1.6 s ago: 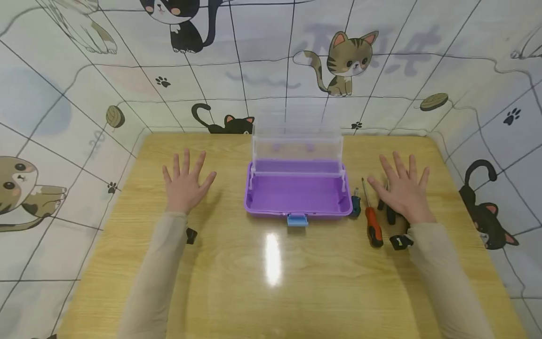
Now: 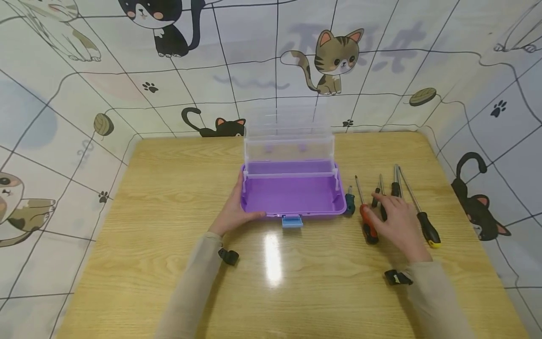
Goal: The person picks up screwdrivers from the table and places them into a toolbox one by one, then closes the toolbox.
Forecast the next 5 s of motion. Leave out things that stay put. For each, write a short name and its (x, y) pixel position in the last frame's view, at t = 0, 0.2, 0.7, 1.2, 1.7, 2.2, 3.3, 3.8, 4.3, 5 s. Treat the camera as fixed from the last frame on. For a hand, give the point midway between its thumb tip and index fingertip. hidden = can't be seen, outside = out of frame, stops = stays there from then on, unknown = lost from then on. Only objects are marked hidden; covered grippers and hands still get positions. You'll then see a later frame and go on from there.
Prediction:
red-handled screwdriver: (365, 212) (365, 212) (366, 212) (365, 210) (363, 208) (366, 203) (368, 193) (367, 189) (363, 187) (343, 188)
right hand: (373, 203) (371, 205) (370, 206) (367, 211) (368, 213) (375, 208) (376, 198) (375, 194) (371, 192) (351, 193)

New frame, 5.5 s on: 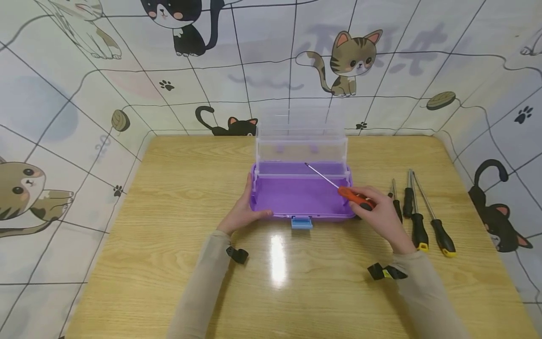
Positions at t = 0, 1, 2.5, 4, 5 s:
red-handled screwdriver: (343, 191) (318, 193) (302, 206) (308, 211) (309, 211)
right hand: (352, 196) (329, 197) (312, 206) (320, 209) (327, 201)

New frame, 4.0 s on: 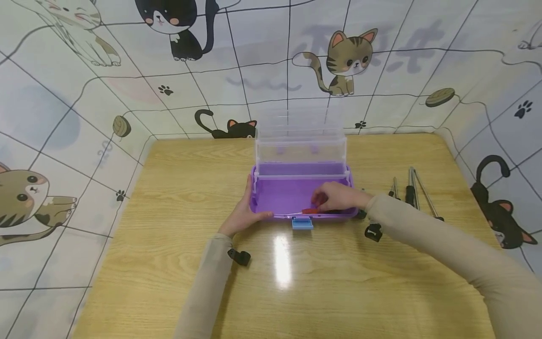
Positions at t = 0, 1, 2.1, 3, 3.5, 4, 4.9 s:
right hand: (320, 209) (326, 201) (367, 191) (399, 197) (418, 200) (433, 203) (445, 214)

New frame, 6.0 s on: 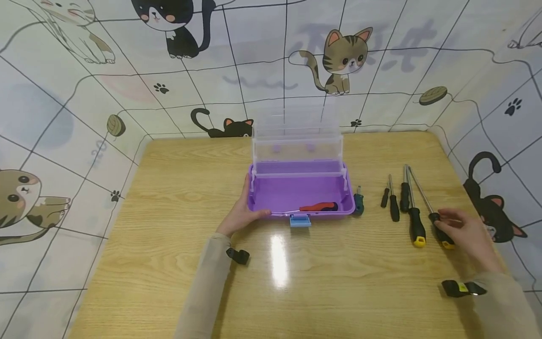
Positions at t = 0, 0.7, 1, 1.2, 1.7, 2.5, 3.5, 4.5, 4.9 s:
long black and yellow screwdriver: (434, 215) (433, 215) (435, 213) (437, 212) (439, 211) (439, 206) (426, 199) (411, 195) (402, 192)
right hand: (440, 217) (440, 222) (445, 219) (447, 217) (451, 215) (452, 210) (438, 204) (422, 199) (414, 196)

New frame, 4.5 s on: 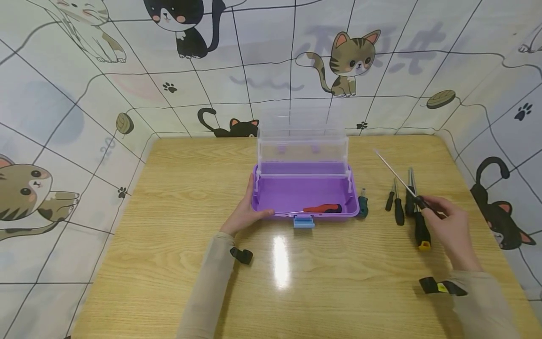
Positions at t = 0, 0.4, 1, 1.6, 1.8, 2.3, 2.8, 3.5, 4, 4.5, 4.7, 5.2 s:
long black and yellow screwdriver: (417, 198) (407, 195) (393, 194) (376, 193) (372, 192) (358, 193) (348, 194) (337, 194) (326, 194) (321, 197) (318, 197) (314, 197)
right hand: (427, 202) (420, 200) (405, 199) (389, 196) (384, 196) (370, 196) (359, 197) (347, 197) (338, 197) (333, 198) (330, 198) (327, 198)

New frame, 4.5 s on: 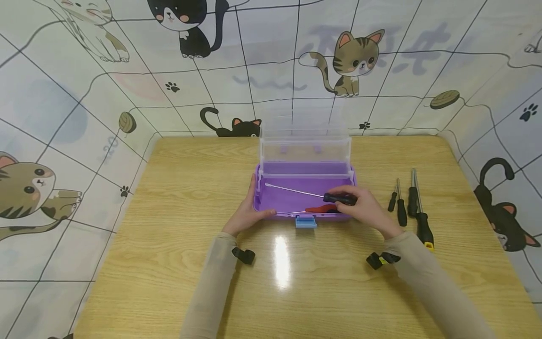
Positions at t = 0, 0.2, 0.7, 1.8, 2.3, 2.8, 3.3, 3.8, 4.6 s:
long black and yellow screwdriver: (324, 197) (320, 197) (317, 197) (312, 197) stops
right hand: (336, 199) (332, 198) (329, 199) (324, 198) (327, 194) (341, 190) (350, 189) (362, 188) (399, 193)

